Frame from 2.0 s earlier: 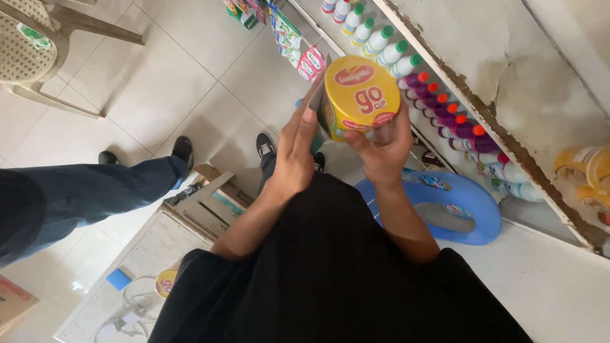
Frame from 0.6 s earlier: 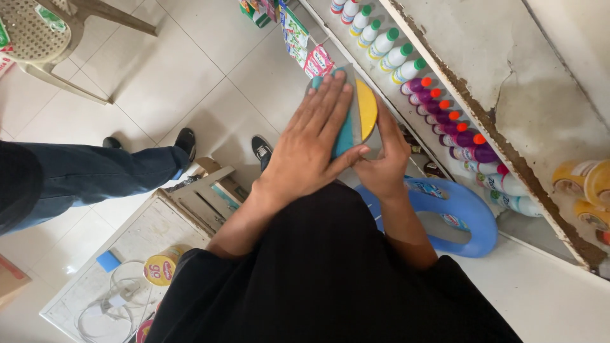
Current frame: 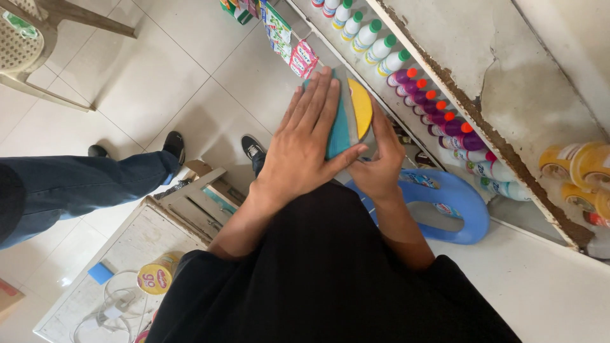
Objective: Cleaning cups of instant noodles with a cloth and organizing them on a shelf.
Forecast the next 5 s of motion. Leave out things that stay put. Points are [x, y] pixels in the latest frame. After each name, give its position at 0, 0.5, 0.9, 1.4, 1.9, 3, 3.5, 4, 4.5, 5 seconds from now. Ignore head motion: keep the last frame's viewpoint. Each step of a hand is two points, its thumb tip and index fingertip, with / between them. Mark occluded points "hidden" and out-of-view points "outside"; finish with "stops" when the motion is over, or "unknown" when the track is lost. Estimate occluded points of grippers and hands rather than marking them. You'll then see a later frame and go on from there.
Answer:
yellow Lucky Me instant noodle cup: [359, 112] [352, 108] [359, 111] [360, 109] [361, 105] [363, 103] [367, 100] [365, 108] stops
teal and grey cleaning cloth: [340, 119] [337, 118] [338, 118] [339, 116] [341, 113] [324, 123] [322, 108] [316, 105] [314, 114] [320, 141]
left hand: [367, 148]/[333, 81] [365, 147]/[357, 97] [366, 147]/[331, 83] [368, 146]/[334, 81] [367, 143]/[334, 78] [336, 134]/[326, 73] [325, 134]/[320, 91] [321, 138]/[322, 93] [309, 128]/[324, 99] [305, 133]/[330, 154]
right hand: [336, 144]/[369, 101] [343, 140]/[369, 100] [341, 140]/[370, 102] [340, 141]/[370, 98] [339, 138]/[372, 93] [339, 142]/[388, 95] [344, 141]/[401, 88] [345, 149]/[404, 89] [349, 147]/[410, 91] [348, 148]/[413, 89]

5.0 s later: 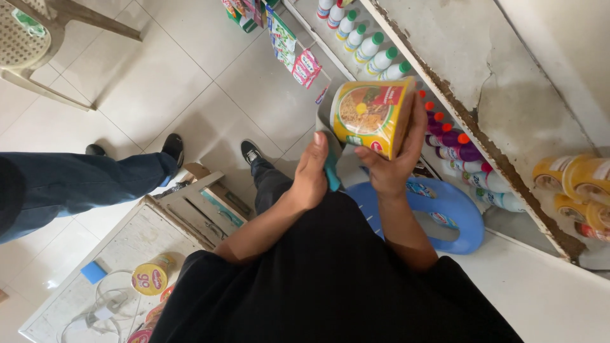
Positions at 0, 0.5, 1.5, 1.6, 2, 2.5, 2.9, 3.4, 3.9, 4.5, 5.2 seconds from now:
yellow Lucky Me instant noodle cup: [373, 116] [385, 122] [380, 126] [376, 128] [365, 123] [305, 121] [299, 103] [260, 125] [254, 116] [262, 134] [259, 134]
teal and grey cleaning cloth: [330, 143] [337, 147] [323, 153] [316, 146] [312, 149] [266, 151] [257, 145] [232, 158] [230, 135] [200, 138] [209, 147]
left hand: [316, 134]/[338, 157] [333, 118]/[353, 154] [301, 112]/[328, 124] [290, 107]/[317, 121] [297, 119]/[318, 136] [247, 110]/[276, 124] [223, 118]/[250, 125] [221, 112]/[244, 126] [215, 126]/[226, 129] [190, 146]/[207, 98] [202, 151]/[223, 109]
right hand: [358, 150]/[422, 97] [362, 154]/[434, 100] [338, 151]/[415, 103] [336, 155]/[410, 106] [323, 145]/[397, 99] [274, 151]/[335, 89] [265, 132]/[326, 80] [233, 155]/[290, 89] [239, 155]/[277, 85] [238, 160]/[282, 106] [235, 165]/[282, 106]

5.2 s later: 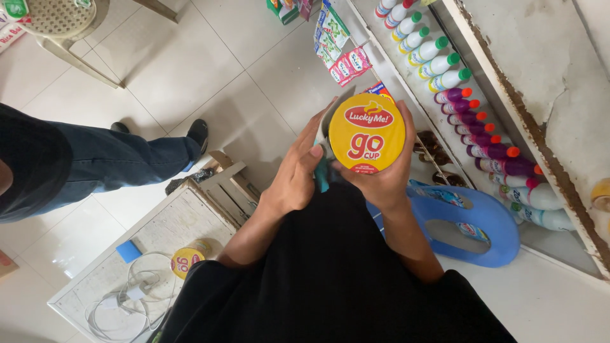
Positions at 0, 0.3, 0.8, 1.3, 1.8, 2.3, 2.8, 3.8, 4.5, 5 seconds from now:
teal and grey cleaning cloth: [323, 143] [327, 142] [325, 138] [324, 136] [323, 134] [323, 135] [319, 129] [353, 118] [356, 127] [357, 129]
left hand: [319, 146]/[339, 105] [336, 153]/[338, 105] [328, 142]/[339, 104] [327, 142]/[340, 107] [327, 139]/[341, 106] [329, 139]/[343, 105] [315, 135]/[329, 95] [365, 150]/[350, 96] [370, 157]/[362, 113] [377, 165]/[355, 105]
right hand: [331, 162]/[400, 107] [332, 162]/[396, 109] [331, 160]/[392, 106] [332, 162]/[391, 107] [331, 163]/[391, 108] [332, 162]/[393, 109] [331, 154]/[384, 107] [344, 139]/[379, 100] [345, 143]/[378, 104] [346, 144]/[385, 108]

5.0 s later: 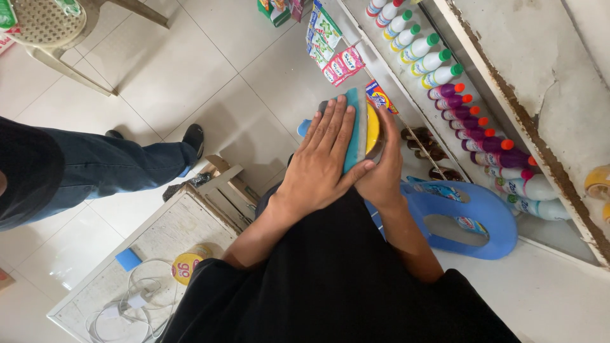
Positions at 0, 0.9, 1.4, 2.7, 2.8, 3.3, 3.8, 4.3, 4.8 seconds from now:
yellow Lucky Me instant noodle cup: [370, 131] [362, 140] [363, 140] [371, 148] [369, 147] [364, 147] [395, 151] [424, 147] [407, 142]
teal and grey cleaning cloth: [355, 129] [350, 133] hidden [365, 128] [364, 129] [357, 139] [378, 156] [399, 149] [386, 148]
left hand: [375, 164]/[352, 106] [361, 154]/[348, 99] unknown
right hand: [344, 144]/[381, 108] [339, 153]/[363, 115] [340, 153]/[362, 114] [341, 154]/[377, 117] [332, 164]/[372, 120] [346, 172]/[359, 132] [374, 182]/[399, 127] [399, 186]/[440, 122] [376, 172]/[424, 131]

